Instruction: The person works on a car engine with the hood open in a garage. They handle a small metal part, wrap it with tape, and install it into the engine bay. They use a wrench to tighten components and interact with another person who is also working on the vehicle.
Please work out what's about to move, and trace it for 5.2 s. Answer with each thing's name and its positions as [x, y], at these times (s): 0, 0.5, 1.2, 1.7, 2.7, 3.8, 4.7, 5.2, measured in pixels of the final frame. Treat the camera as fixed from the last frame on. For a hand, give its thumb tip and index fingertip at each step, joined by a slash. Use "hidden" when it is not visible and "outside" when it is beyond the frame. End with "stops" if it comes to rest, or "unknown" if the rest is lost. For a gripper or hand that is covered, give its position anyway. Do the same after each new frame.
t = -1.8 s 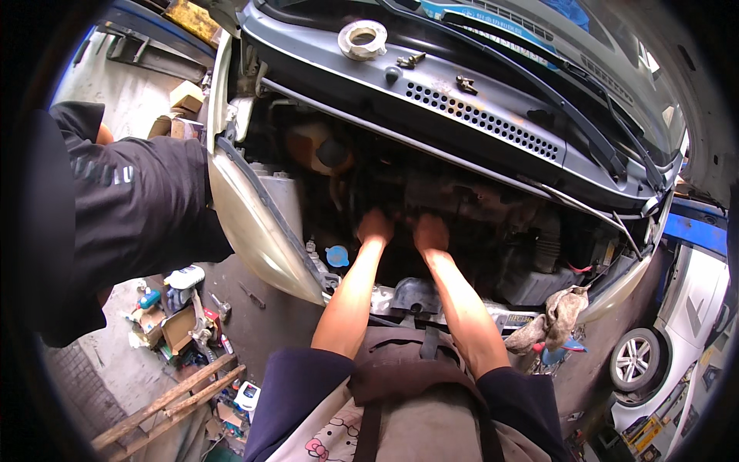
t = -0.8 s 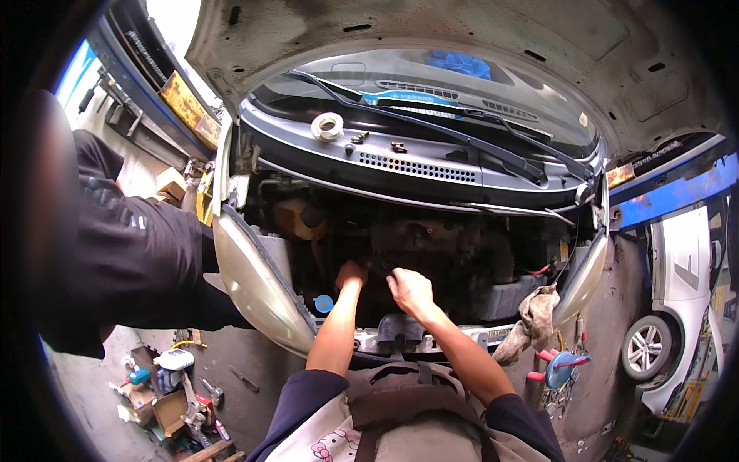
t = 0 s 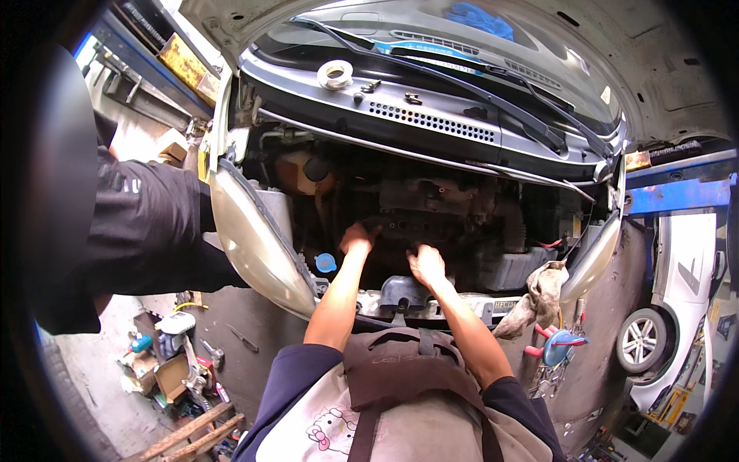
small dark metal bolt: [415, 102] [415, 102] [415, 102] [415, 102] [415, 102] [415, 102] [421, 104] [410, 230]
right hand: [408, 252]/[414, 248] [388, 232]/[396, 235] [390, 230]/[396, 235] [385, 233]/[392, 236] [390, 234]/[395, 235] [375, 225]/[394, 228] [415, 99]/[430, 102] [403, 232]/[406, 227]

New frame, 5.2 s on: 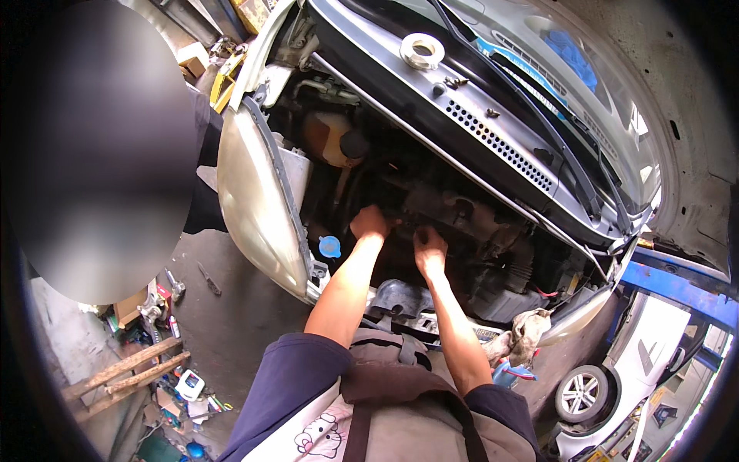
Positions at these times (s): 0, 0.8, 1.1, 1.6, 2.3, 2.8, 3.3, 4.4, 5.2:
right hand: [415, 234]/[419, 229] [405, 226]/[410, 221] [405, 225]/[414, 218] [401, 228]/[408, 229] [400, 226]/[407, 227] [403, 224]/[408, 224] [407, 227]/[408, 222] stops

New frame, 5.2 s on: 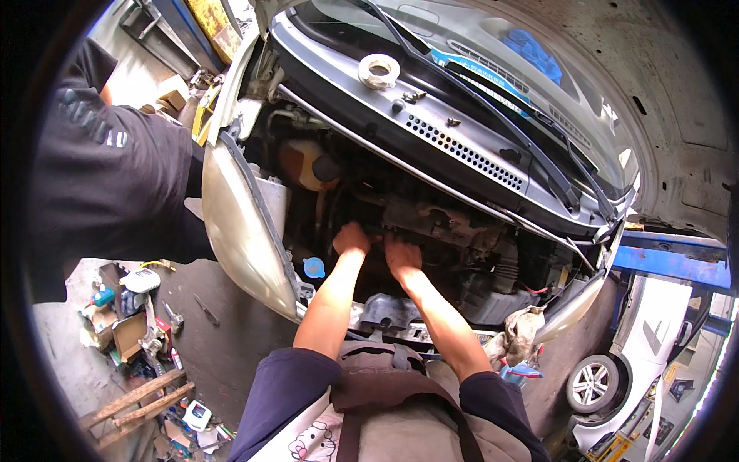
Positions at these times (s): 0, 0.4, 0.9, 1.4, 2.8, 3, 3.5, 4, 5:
small dark metal bolt: [453, 121] [453, 121] [453, 121] [451, 151] hidden hidden hidden hidden hidden
right hand: [390, 243]/[391, 238] [389, 244]/[391, 239] [408, 193]/[419, 191] [433, 159]/[436, 153] [369, 228]/[371, 228] [369, 230]/[373, 231] [365, 226]/[367, 221] stops

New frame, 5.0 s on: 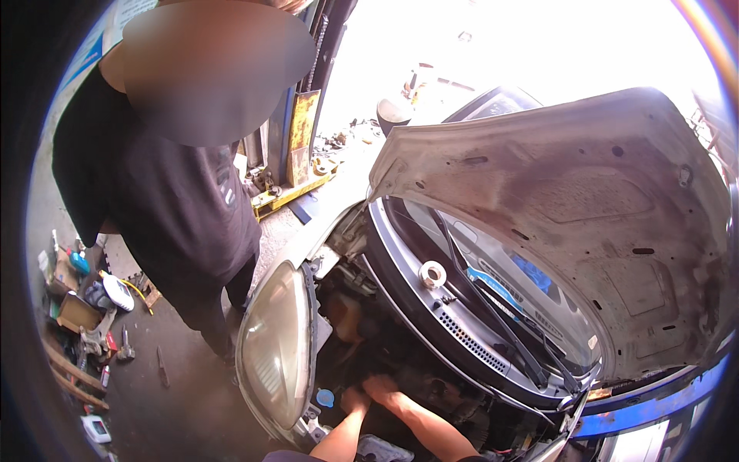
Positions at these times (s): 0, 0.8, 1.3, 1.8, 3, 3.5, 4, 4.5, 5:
T-handle socket wrench: hidden hidden hidden hidden [440, 443] [432, 428] [431, 414] stops
left hand: [370, 384]/[364, 386] [373, 383]/[363, 386] [360, 386]/[352, 390] [351, 377]/[345, 372] [375, 437]/[385, 422] [392, 442]/[399, 422] [426, 414]/[429, 410] [434, 416]/[432, 412] [432, 410]/[434, 407]
right hand: [363, 381]/[363, 374] [365, 378]/[362, 372] [353, 388]/[353, 387] [436, 424]/[436, 423] [445, 443]/[448, 451] [433, 427]/[441, 434] [421, 422]/[433, 406] [437, 419]/[453, 402] [441, 420]/[448, 406]

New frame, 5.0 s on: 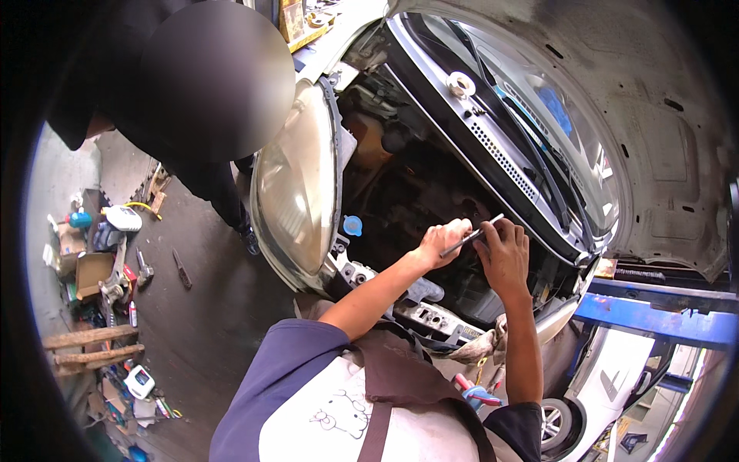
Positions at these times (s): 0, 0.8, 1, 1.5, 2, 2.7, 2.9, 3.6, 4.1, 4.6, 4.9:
T-handle socket wrench: [470, 236] [476, 233] [472, 235] [472, 235] [470, 234] [473, 236] [468, 235] [472, 237] [457, 238] stops
left hand: [464, 235]/[465, 231] [467, 233]/[463, 232] [463, 235]/[460, 234] [459, 236]/[457, 233] [458, 234]/[455, 232] [455, 233]/[452, 230] [450, 232]/[449, 229] [458, 238]/[455, 234] [396, 230]/[392, 214] stops
right hand: [480, 238]/[488, 221] [477, 232]/[484, 249] [484, 237]/[479, 223] [479, 239]/[478, 223] [473, 240]/[479, 227] [472, 225]/[478, 249] [476, 237]/[476, 225] [479, 237]/[477, 221] [461, 246]/[462, 236] [458, 250]/[464, 244] [455, 250]/[460, 248]

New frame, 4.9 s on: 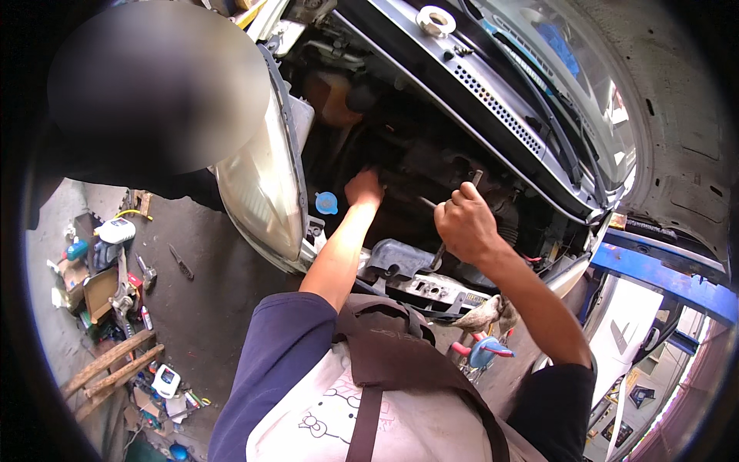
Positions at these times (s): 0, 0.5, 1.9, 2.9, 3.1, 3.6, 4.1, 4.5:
T-handle socket wrench: [445, 211] [446, 199] [433, 185] [435, 178] [428, 181] [431, 174] [437, 184] [434, 178]
left hand: [385, 190]/[377, 176] [370, 194]/[366, 179] [425, 185]/[420, 179] [436, 182]/[433, 177] [427, 178]/[425, 173] [436, 184]/[434, 179] [429, 182]/[428, 175] [425, 183]/[425, 175]
right hand: [447, 224]/[453, 221] [449, 208]/[453, 202] [414, 180]/[422, 150] [407, 214]/[419, 188] [427, 204]/[444, 184] [413, 235]/[395, 196] [438, 196]/[426, 163] [443, 204]/[425, 181]

